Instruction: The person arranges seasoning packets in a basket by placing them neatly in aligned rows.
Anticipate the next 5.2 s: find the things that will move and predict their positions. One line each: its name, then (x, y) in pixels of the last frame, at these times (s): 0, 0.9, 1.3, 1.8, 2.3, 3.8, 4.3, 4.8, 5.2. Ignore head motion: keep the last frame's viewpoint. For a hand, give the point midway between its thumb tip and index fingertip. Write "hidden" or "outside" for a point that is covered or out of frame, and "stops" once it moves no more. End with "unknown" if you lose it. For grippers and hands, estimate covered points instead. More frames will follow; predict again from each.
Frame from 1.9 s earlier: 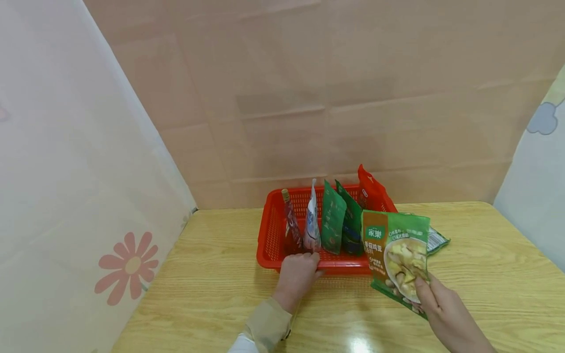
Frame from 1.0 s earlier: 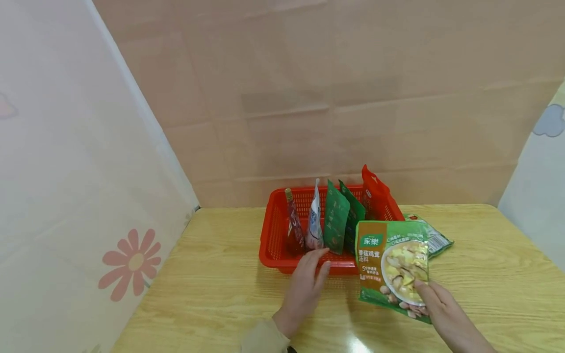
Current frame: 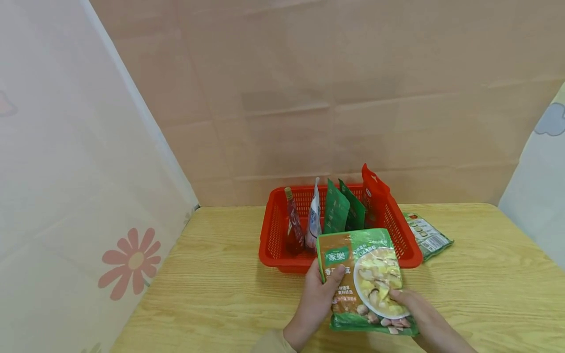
green and orange soup seasoning packet: (365, 279) (346, 267) (354, 256) (353, 255) (349, 257) (336, 253) (308, 235) (273, 204) (273, 199)
left hand: (348, 262) (331, 251) (328, 253) (369, 281) (363, 276) (341, 270) (316, 250) (278, 215) (275, 210)
right hand: (389, 296) (362, 301) (370, 289) (367, 293) (353, 306) (378, 275) (385, 275) stops

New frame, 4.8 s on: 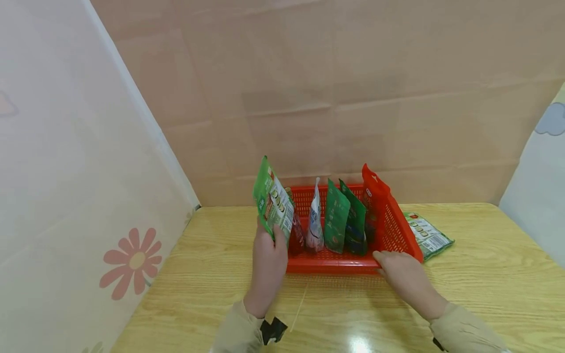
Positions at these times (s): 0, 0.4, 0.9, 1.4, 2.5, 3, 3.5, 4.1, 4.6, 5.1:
green and orange soup seasoning packet: (274, 204) (274, 200) (256, 189) (277, 191) (286, 212) (287, 224) (289, 232) stops
left hand: (278, 215) (275, 210) (261, 199) (277, 200) (289, 223) (290, 231) (296, 237) (295, 238) (296, 240) (295, 231)

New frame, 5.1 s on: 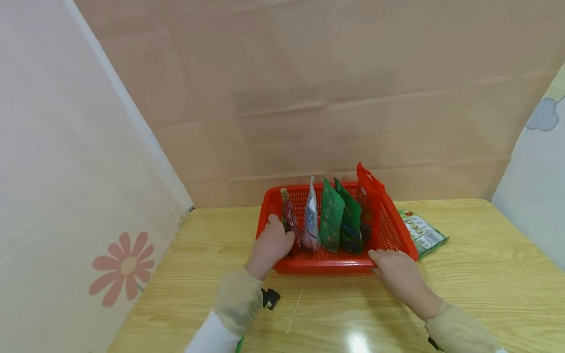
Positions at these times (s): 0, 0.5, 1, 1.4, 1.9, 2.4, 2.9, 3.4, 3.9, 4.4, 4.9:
green and orange soup seasoning packet: (421, 233) (421, 233) (421, 233) (421, 233) (421, 233) (420, 232) (424, 232) (433, 239) (433, 236) (431, 227) (444, 218)
left hand: (290, 231) (318, 267) (308, 268) stops
right hand: (378, 270) (380, 271) (380, 273) (373, 261) (434, 224) (426, 240) (427, 249) (439, 250) (444, 251) (454, 250) (463, 239)

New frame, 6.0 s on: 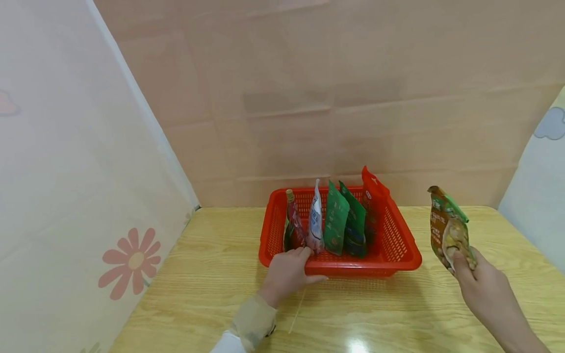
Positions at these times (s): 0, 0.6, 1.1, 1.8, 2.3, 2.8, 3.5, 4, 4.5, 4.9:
green and orange soup seasoning packet: (451, 232) (417, 238) (369, 259) (352, 268) (336, 262) (334, 263) (343, 251) (326, 257) (316, 256) (313, 258)
left hand: (322, 272) (316, 249) (334, 250) (333, 259) (320, 256) (317, 255) (348, 271) (348, 265) (332, 256) (323, 257)
right hand: (465, 251) (425, 252) (383, 275) (366, 283) (356, 286) (352, 285) (360, 274) (341, 291) (334, 298) (348, 283)

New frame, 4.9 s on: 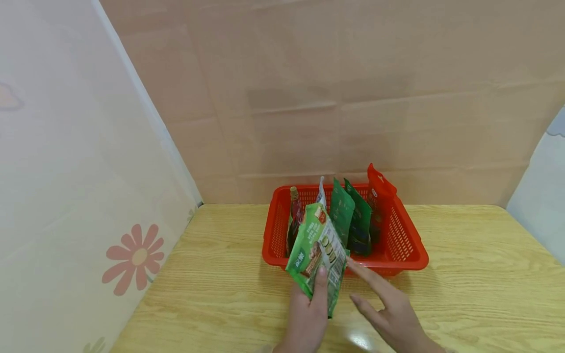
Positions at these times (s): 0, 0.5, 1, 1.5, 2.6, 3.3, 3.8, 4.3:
green and orange soup seasoning packet: (318, 257) (298, 251) (283, 238) (256, 219) (282, 211) (289, 214) (291, 218) (292, 219)
left hand: (328, 257) (308, 252) (290, 239) (257, 219) (285, 216) (293, 228) (296, 230) (296, 232)
right hand: (353, 283) (375, 262) (393, 278) (392, 277) stops

